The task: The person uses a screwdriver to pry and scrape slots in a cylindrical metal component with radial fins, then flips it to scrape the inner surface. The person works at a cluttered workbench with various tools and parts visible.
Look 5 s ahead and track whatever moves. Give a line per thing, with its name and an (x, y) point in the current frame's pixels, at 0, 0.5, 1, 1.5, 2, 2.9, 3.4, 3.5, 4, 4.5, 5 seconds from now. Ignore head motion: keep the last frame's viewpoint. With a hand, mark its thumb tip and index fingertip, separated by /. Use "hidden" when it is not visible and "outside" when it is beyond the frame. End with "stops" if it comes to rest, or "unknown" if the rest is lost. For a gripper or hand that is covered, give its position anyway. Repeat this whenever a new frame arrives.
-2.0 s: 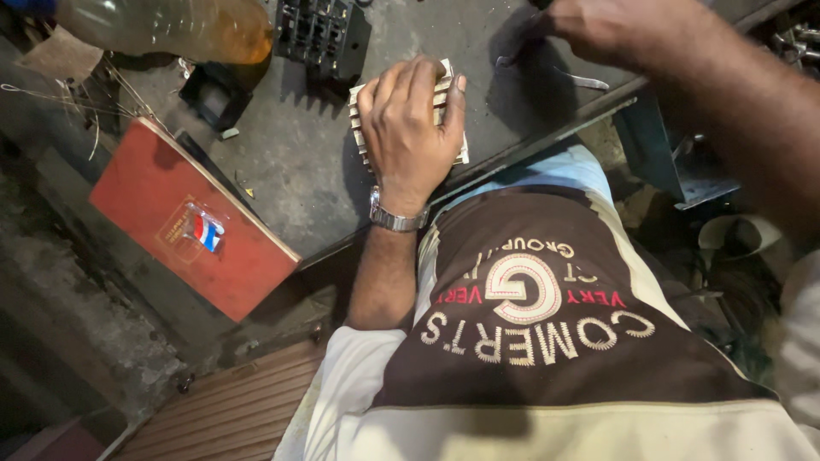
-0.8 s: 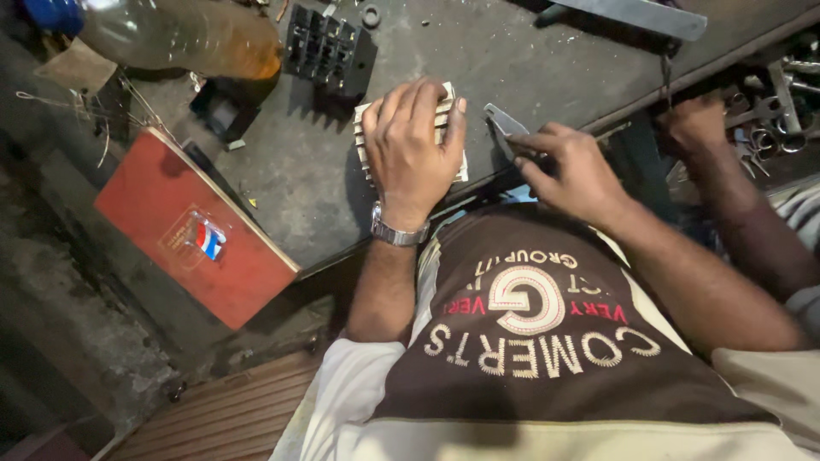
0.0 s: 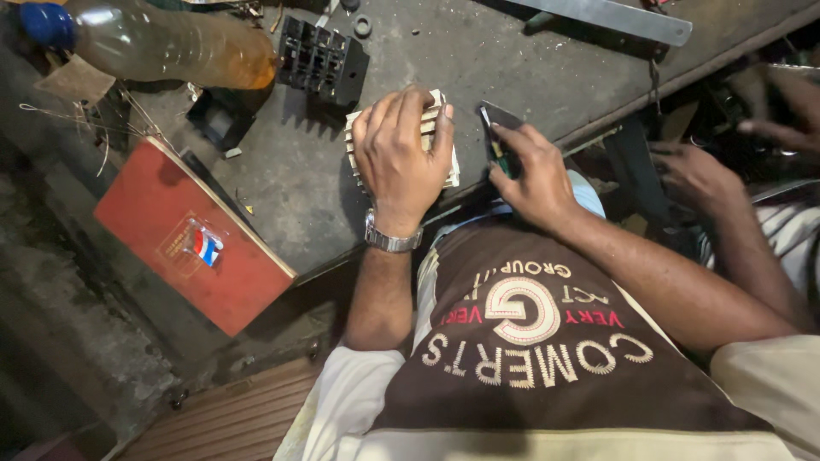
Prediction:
short pointed steel blade: (501, 117) (537, 122) (536, 99) (529, 98) (528, 81) (547, 65) (575, 34) (579, 40) (577, 45) (582, 54) (582, 54)
green-handled screwdriver with yellow collar: (500, 152) (503, 153) (497, 151) (499, 150) (502, 144) (545, 118) (545, 110) (544, 108) (548, 110) (547, 121) (553, 119)
left hand: (447, 108)/(427, 100) (482, 104)/(490, 95) (471, 111)/(470, 103) (467, 113)/(467, 106) (485, 94)/(482, 82) (491, 96)/(494, 75) (521, 90)/(510, 70) (524, 89)/(508, 72) (523, 89)/(507, 73) (517, 105)/(508, 82) (519, 110)/(496, 89)
right hand: (494, 168)/(497, 127) (494, 158)/(496, 122) (488, 158)/(493, 129) (490, 159)/(492, 121) (490, 155)/(495, 114) (528, 124)/(534, 65) (527, 123)/(525, 66) (526, 116)/(527, 68) (528, 114)/(528, 64) (528, 119)/(522, 79) (528, 117)/(538, 63)

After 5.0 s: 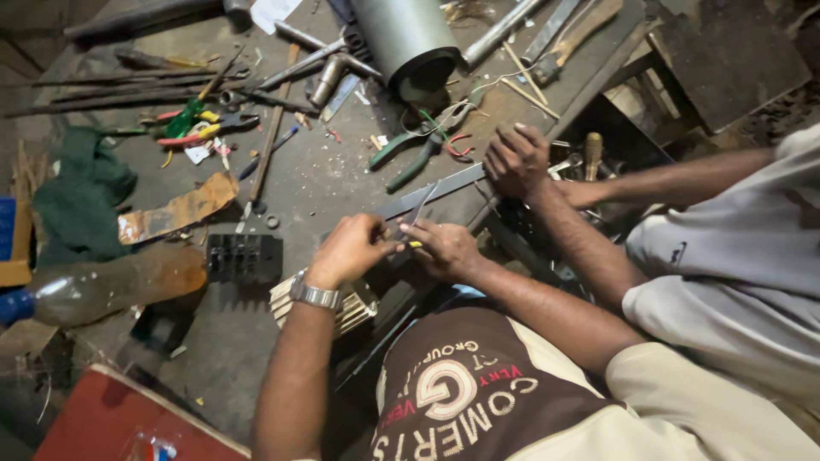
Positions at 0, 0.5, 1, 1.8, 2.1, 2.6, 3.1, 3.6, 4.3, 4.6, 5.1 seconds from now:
short pointed steel blade: (416, 210) (394, 188) (379, 193) (399, 180) (403, 178) (399, 178) (370, 170) (387, 162) (389, 163) (403, 179) (400, 183)
green-handled screwdriver with yellow collar: (422, 248) (420, 235) (407, 229) (405, 224) (412, 221) (420, 220) (412, 214) (415, 208) (409, 216) (418, 205) (418, 207)
left hand: (400, 248)/(382, 239) (402, 227)/(381, 223) (381, 209)/(376, 208) (380, 201)/(381, 201) (387, 208)/(382, 195) (391, 207)/(382, 204) (377, 195)/(371, 199) (378, 197)/(369, 187) (376, 195)/(371, 189) (389, 210)/(385, 201) (383, 208)/(381, 201)
right hand: (408, 251)/(394, 220) (406, 239)/(400, 205) (388, 226)/(383, 211) (388, 220)/(384, 207) (393, 218)/(391, 201) (399, 220)/(405, 208) (399, 216)/(404, 198) (399, 213)/(404, 184) (391, 221)/(389, 195) (396, 207)/(405, 182) (401, 193)/(409, 174)

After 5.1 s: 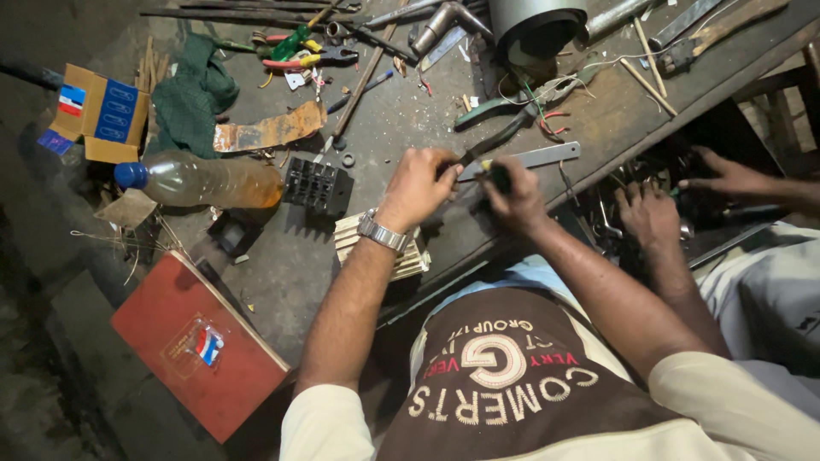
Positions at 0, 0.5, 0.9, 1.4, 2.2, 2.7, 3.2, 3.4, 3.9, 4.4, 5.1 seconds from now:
short pointed steel blade: (484, 146) (484, 148) (466, 128) (457, 127) (441, 144) (445, 125) (446, 136) (447, 139) (426, 132) (466, 132) (442, 102)
green-handled screwdriver with yellow collar: (496, 174) (505, 158) (520, 150) (515, 153) (497, 152) (496, 154) (484, 159) (486, 161) (507, 148) (488, 165) (482, 152)
left hand: (461, 168)/(460, 160) (456, 168)/(458, 156) (449, 146)/(451, 133) (440, 138)/(441, 129) (439, 140)/(436, 129) (427, 149)/(432, 142) (436, 157)/(441, 152) (441, 156)/(446, 150) (427, 132)/(424, 126) (448, 140)/(456, 137) (426, 119)/(426, 114)
right hand: (482, 157)/(497, 138) (488, 151)/(506, 128) (499, 140)/(523, 122) (485, 149)/(498, 134) (485, 138)/(504, 121) (486, 150)/(489, 130) (476, 152)/(477, 134) (478, 155)/(479, 134) (495, 140)/(511, 119) (485, 151)/(493, 132) (495, 139)/(507, 104)

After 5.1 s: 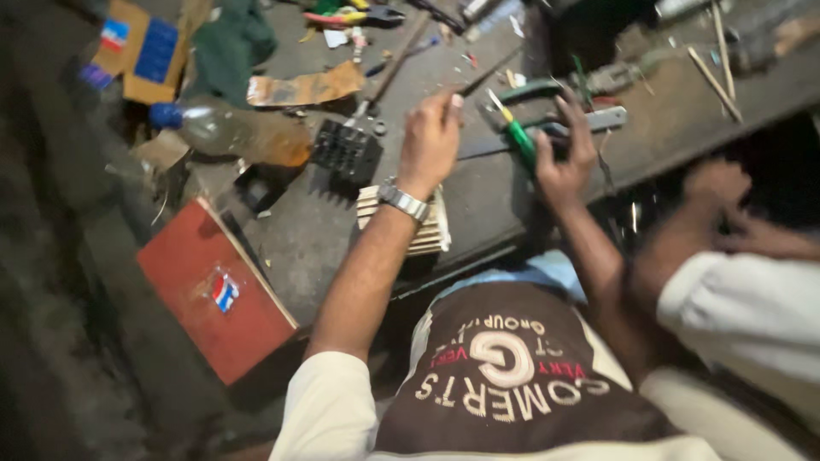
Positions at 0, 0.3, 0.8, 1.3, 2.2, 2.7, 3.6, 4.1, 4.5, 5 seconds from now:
finned cylindrical motor stator housing: (402, 219) (402, 219) (402, 219) (402, 219) (402, 219) (402, 219) (403, 213) (401, 216) (385, 220) (424, 230)
short pointed steel blade: (484, 76) (531, 122) (526, 110) (517, 60) (521, 157) (521, 157) (517, 156) (513, 155) (514, 156) (523, 158)
green-handled screwdriver with yellow collar: (519, 134) (513, 171) (512, 160) (539, 108) (546, 94) stops
left hand: (465, 91)/(466, 87) (510, 131)/(517, 124) (499, 128)/(505, 113) (487, 105)/(485, 76) (444, 191)/(463, 178) (401, 337)/(397, 345) (447, 265)/(425, 182) (437, 256)/(420, 184) (417, 253)/(375, 190) (450, 277)/(391, 205)
right hand: (535, 121)/(555, 85) (527, 123)/(532, 100) (513, 140)/(514, 113) (530, 95)/(534, 80) (515, 157)/(509, 141) (519, 165)/(512, 149) (516, 158)/(516, 144) (516, 158)/(516, 149) (520, 162)/(519, 153) (529, 164)/(528, 157)

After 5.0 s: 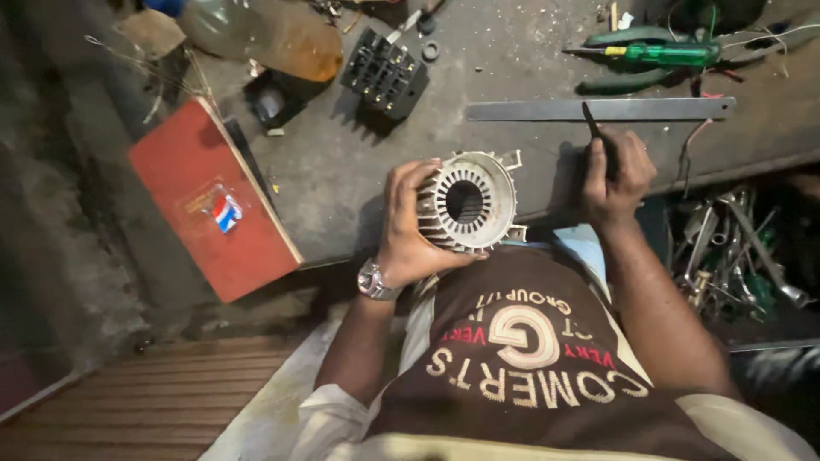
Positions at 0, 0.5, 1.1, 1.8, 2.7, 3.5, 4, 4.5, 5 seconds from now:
finned cylindrical motor stator housing: (466, 201) (482, 225) (462, 200) (479, 205) (431, 176) (428, 177) (440, 174) (445, 174) (428, 181)
short pointed steel blade: (593, 127) (601, 124) (599, 124) (602, 122) (590, 132) (591, 127) (596, 122) (599, 118) (556, 139)
left hand: (480, 253)/(432, 164) (498, 303)/(431, 176) (489, 251)/(442, 162) (500, 279)/(440, 163) (446, 231)/(393, 133) (441, 237)/(388, 132) (455, 234)/(395, 128) (464, 236)/(396, 124) (451, 234)/(382, 136)
right hand: (599, 135)/(600, 126) (605, 136)/(606, 129) (606, 138)/(606, 136) (606, 136)/(606, 137) (599, 151)/(601, 148) (600, 143)/(605, 142) (604, 144)/(610, 137) (609, 141)/(614, 131) (580, 153)/(599, 121)

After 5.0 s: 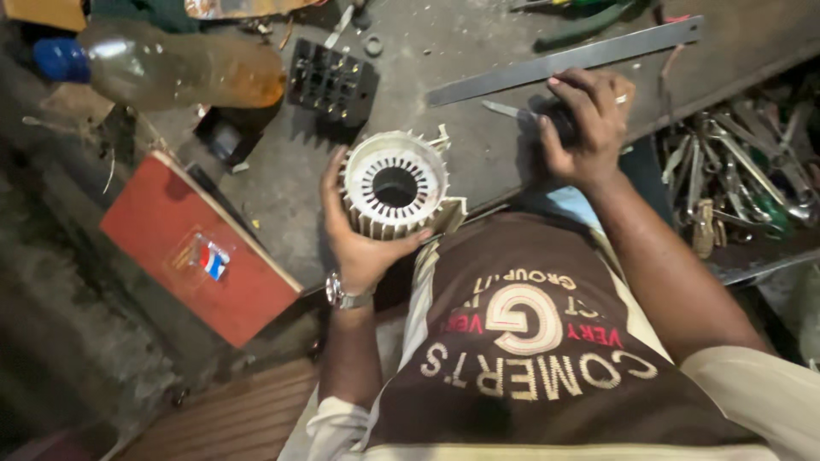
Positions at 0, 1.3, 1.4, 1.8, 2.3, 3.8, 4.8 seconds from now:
finned cylindrical motor stator housing: (395, 186) (427, 187) (427, 183) (446, 164) (464, 162) (466, 161) (456, 168)
short pointed steel blade: (515, 113) (544, 108) stops
left hand: (431, 233)/(339, 152) (470, 219)/(384, 163) (472, 218)/(387, 163) (496, 188)/(391, 150) (479, 206)/(423, 146) (468, 205)/(424, 143) (460, 213)/(415, 152)

